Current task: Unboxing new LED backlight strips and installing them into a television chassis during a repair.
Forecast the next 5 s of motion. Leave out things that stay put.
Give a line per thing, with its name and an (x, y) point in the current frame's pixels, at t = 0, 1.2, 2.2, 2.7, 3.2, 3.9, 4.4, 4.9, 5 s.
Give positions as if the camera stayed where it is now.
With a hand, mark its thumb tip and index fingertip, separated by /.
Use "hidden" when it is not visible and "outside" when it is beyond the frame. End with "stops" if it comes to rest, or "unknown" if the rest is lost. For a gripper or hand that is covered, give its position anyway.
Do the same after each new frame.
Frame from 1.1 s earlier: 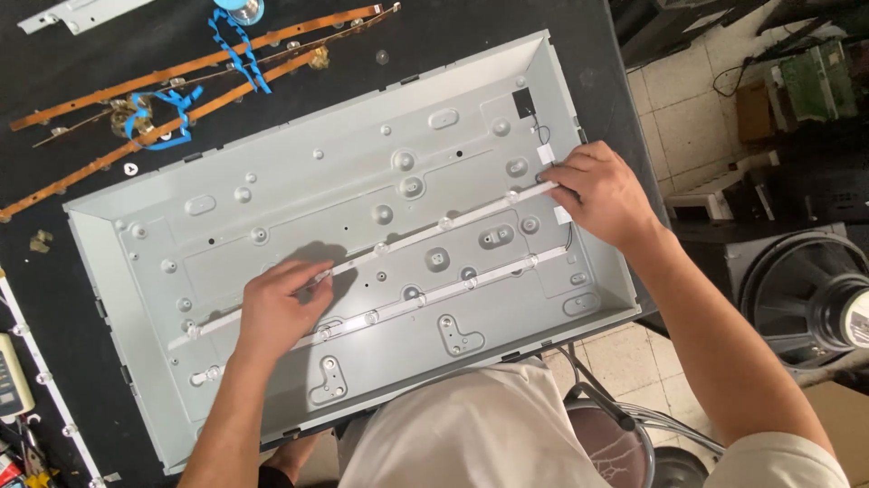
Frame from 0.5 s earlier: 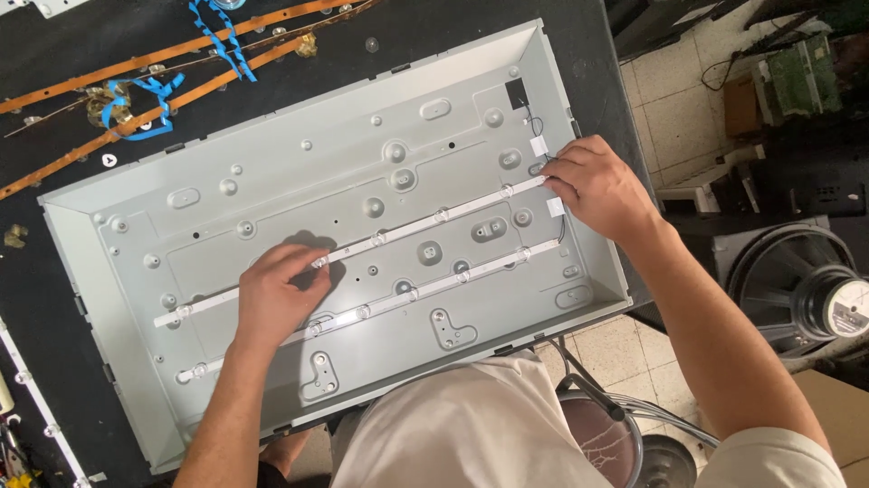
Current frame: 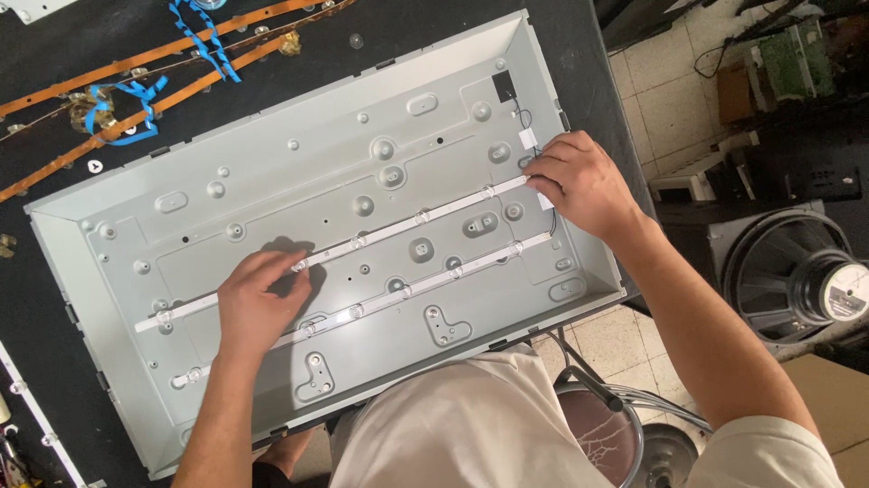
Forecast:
white LED backlight strip: (338, 249) (340, 260) (354, 249) (378, 236) (370, 230) stops
left hand: (302, 271)/(302, 253) (304, 282)/(305, 265) (258, 295)/(248, 284) (206, 319)/(187, 304) (176, 315)/(175, 311) (183, 319)/(182, 301) (178, 321)/(172, 300) stops
right hand: (526, 181)/(528, 171) (528, 193)/(528, 179) (531, 178)/(533, 171) (543, 163)/(541, 159) unknown

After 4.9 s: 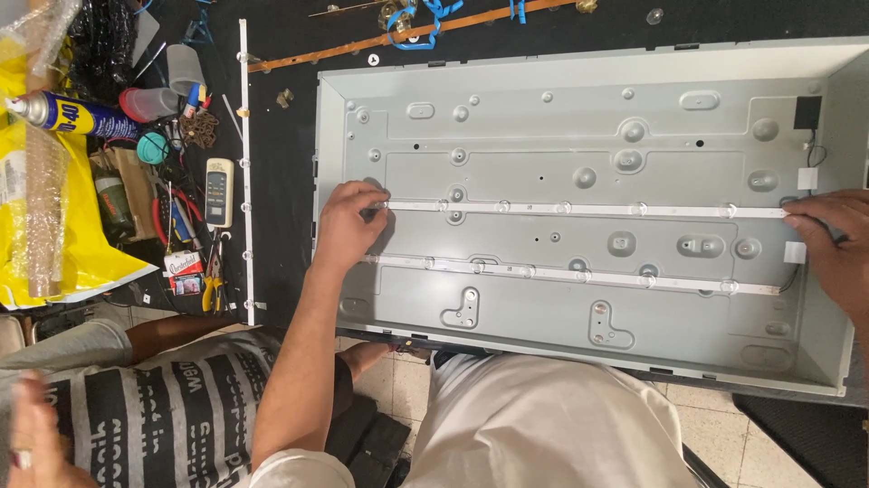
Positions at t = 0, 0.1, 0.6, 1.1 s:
left hand: (384, 210)/(388, 197) (384, 208)/(388, 196) (383, 211)/(382, 183) (351, 205)/(364, 190)

